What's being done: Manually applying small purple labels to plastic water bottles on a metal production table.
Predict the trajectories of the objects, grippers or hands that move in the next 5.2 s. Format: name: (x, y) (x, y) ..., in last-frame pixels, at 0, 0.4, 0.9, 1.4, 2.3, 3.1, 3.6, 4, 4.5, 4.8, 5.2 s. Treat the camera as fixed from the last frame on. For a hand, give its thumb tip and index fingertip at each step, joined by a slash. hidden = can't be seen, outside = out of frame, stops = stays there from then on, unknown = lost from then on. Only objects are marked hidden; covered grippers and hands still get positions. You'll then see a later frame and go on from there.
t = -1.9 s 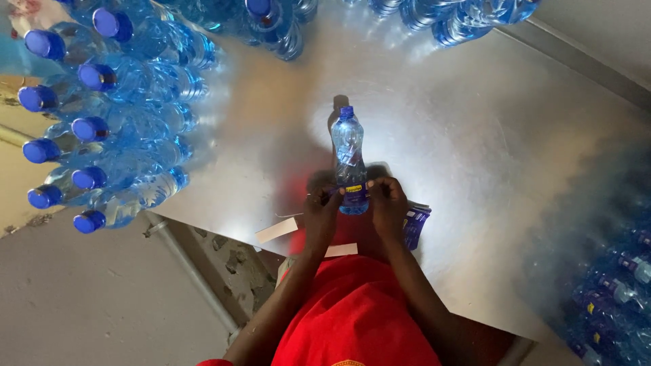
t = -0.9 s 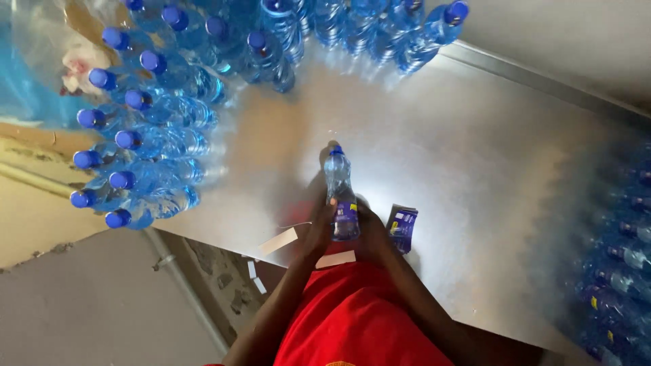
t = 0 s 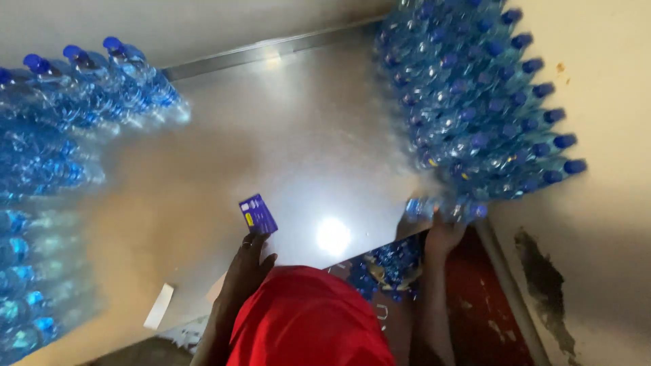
clear blue-capped water bottle: (446, 210) (464, 174) stops
small purple label: hidden hidden hidden (274, 212) (221, 270) (243, 272) (195, 273) (131, 294) (85, 339) (84, 341) (89, 343)
stack of purple labels: (258, 216) (258, 216) (255, 222) (269, 215) (234, 241) (260, 220) stops
left hand: (276, 255)/(271, 233) (239, 275)/(231, 253) (190, 299)/(180, 281) (146, 326)/(141, 305) (171, 300)/(188, 278) (220, 247)/(232, 247) (192, 267)/(196, 259) (134, 294)/(131, 282) (55, 351)/(76, 335) (63, 346)/(79, 335) (62, 341)/(68, 334)
right hand: (428, 203)/(451, 197) (449, 169)/(475, 179) (249, 213)/(270, 209) (279, 204)/(278, 204) (216, 273)/(209, 272) (250, 261)/(253, 252) (204, 274)/(205, 271) (131, 303)/(137, 307) (108, 326)/(118, 334) (93, 338)/(106, 343) (98, 330)/(108, 336)

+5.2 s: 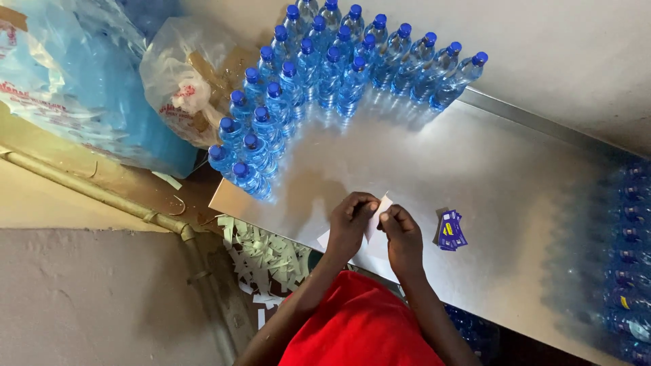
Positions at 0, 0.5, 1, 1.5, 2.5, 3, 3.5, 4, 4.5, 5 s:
clear blue-capped water bottle: (253, 181) (253, 181) (253, 181) (253, 181) (298, 195) (324, 199) (322, 196) (322, 195) (322, 202) (324, 203)
small purple label: (377, 217) (345, 211) (362, 228) (282, 205) (365, 231) (334, 224) (332, 220) (332, 217) (331, 225) (335, 219)
white backing paper strip: hidden (382, 210) (379, 217) (376, 223) stops
left hand: (376, 203)/(378, 201) (340, 202)/(331, 211) (357, 230)/(357, 225) (265, 214)/(271, 214) (319, 198)/(300, 187) (322, 210)/(316, 209) (324, 218)/(320, 224) (324, 215)/(323, 222) (319, 219)/(318, 225) (327, 213)/(318, 216)
right hand: (382, 213)/(382, 222) (393, 216)/(396, 224) (377, 227)/(364, 222) (355, 236)/(349, 238) (377, 229)/(375, 226) (345, 216)/(347, 219) (342, 210)/(343, 215) (341, 209)/(344, 214) (340, 211)/(339, 213) (335, 212)/(326, 218)

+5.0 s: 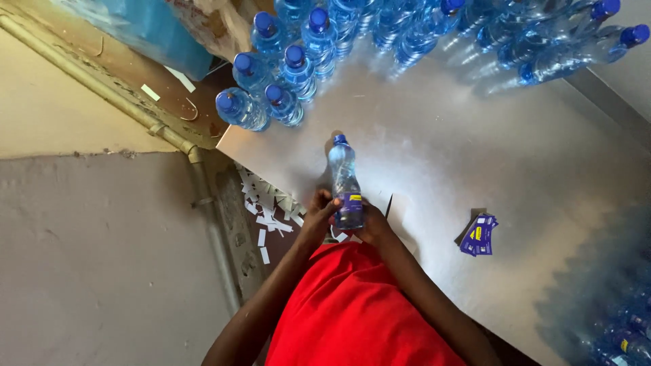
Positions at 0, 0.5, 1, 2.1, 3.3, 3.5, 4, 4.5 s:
clear blue-capped water bottle: (345, 183) (389, 214) (532, 344) outside stops
small purple label: (352, 203) (380, 240) hidden hidden hidden hidden hidden hidden
small purple label: hidden hidden hidden (465, 232) (467, 280) (434, 255) (410, 262) (309, 174)
white backing paper strip: hidden hidden hidden hidden hidden (451, 269) (397, 251) (363, 240)
left hand: (345, 198)/(334, 195) (398, 236)/(385, 197) (482, 304)/(501, 267) (454, 254)/(452, 231) (486, 304)/(479, 274) (438, 242)/(428, 239) (414, 267)/(414, 264) (306, 193)/(304, 183)
right hand: (355, 194)/(342, 197) (412, 213)/(393, 208) (538, 347)/(543, 353) (473, 239)/(472, 238) (477, 284)/(464, 286) (463, 277)/(457, 286) (427, 266)/(415, 256) (365, 245)/(366, 235)

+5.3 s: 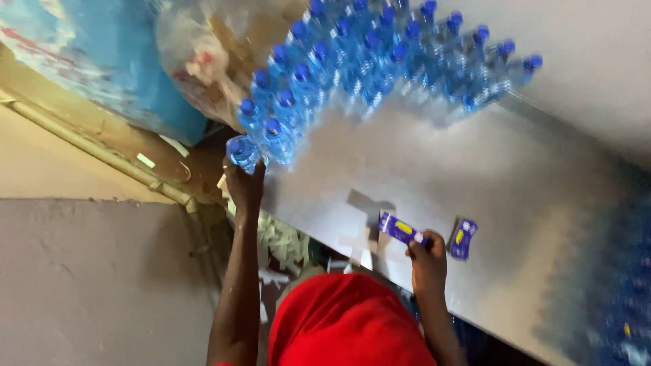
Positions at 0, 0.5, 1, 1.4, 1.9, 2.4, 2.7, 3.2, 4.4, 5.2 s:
clear blue-capped water bottle: (244, 156) (352, 206) (367, 198) (370, 193) (370, 191) (367, 193) (367, 192) (368, 203) (523, 324) outside
small purple label: (403, 230) (369, 232) (364, 229) (367, 225) (367, 224) (362, 225) (363, 224) (367, 231) (479, 295) hidden
left hand: (261, 160)/(233, 148) (366, 210)/(347, 213) (355, 222)/(351, 226) (361, 216)/(355, 224) (360, 218)/(355, 224) (354, 215)/(351, 219) (354, 215)/(353, 220) (363, 214)/(360, 216) (462, 262)/(469, 256) (396, 236)/(395, 229)
right hand: (412, 244)/(421, 234) (380, 231)/(383, 226) (376, 224)/(378, 227) (380, 218)/(382, 224) (379, 215)/(381, 223) (375, 216)/(373, 219) (374, 207)/(370, 215) (363, 225)/(359, 227) (468, 330)/(491, 321) outside

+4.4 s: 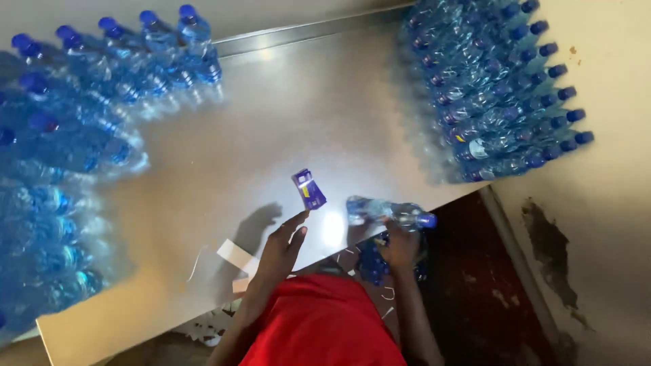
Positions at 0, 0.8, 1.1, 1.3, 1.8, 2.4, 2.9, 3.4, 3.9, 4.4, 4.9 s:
clear blue-capped water bottle: (391, 213) (414, 8) stops
small purple label: hidden hidden hidden hidden (312, 187) (303, 238) (261, 251) (225, 259) (232, 292) (160, 296) (203, 257)
white backing paper strip: hidden hidden hidden hidden hidden hidden hidden (281, 195) (265, 218) (251, 239) (251, 239)
left hand: (304, 227)/(309, 212) (264, 238)/(261, 230) (260, 236)/(261, 230) (262, 228)/(264, 221) (255, 233)/(259, 229) (292, 211)/(303, 203) (246, 244)/(248, 241) (214, 259)/(212, 263) (213, 285)/(220, 285) (137, 309)/(142, 305) (200, 299)/(148, 296)
right hand: (376, 242)/(383, 220) (404, 20)/(412, 21) (402, 23)/(418, 17) (327, 134)/(323, 138) (309, 178)/(312, 177) (295, 217)/(293, 222) (274, 247)/(277, 255) (260, 249)/(257, 244) (245, 270)/(247, 271) (245, 269)/(244, 262) (222, 263)/(231, 252)

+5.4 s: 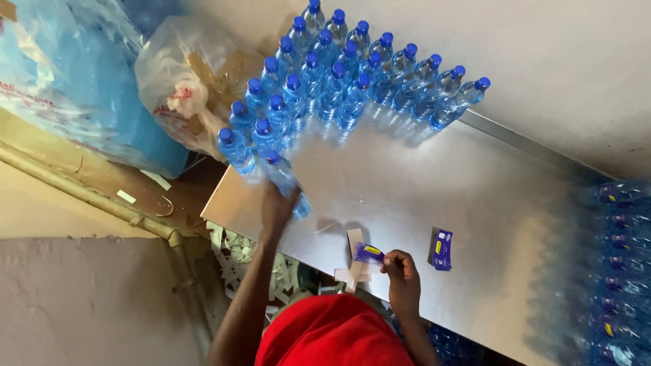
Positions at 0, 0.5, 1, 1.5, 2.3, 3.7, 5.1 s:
clear blue-capped water bottle: (285, 184) (326, 224) (327, 224) (328, 223) (323, 224) (447, 262) outside
small purple label: (371, 254) (335, 252) (329, 252) (330, 251) (328, 251) hidden hidden
left hand: (299, 184)/(277, 168) (331, 230)/(318, 227) (321, 243)/(318, 250) (323, 242)/(319, 251) (317, 242)/(316, 247) (423, 295)/(422, 252) (413, 268)/(406, 240)
right hand: (386, 260)/(386, 259) (346, 248)/(353, 244) (340, 248)/(347, 241) (341, 245)/(348, 238) (338, 231)/(337, 239) (442, 262)/(444, 257) (448, 240)/(453, 248)

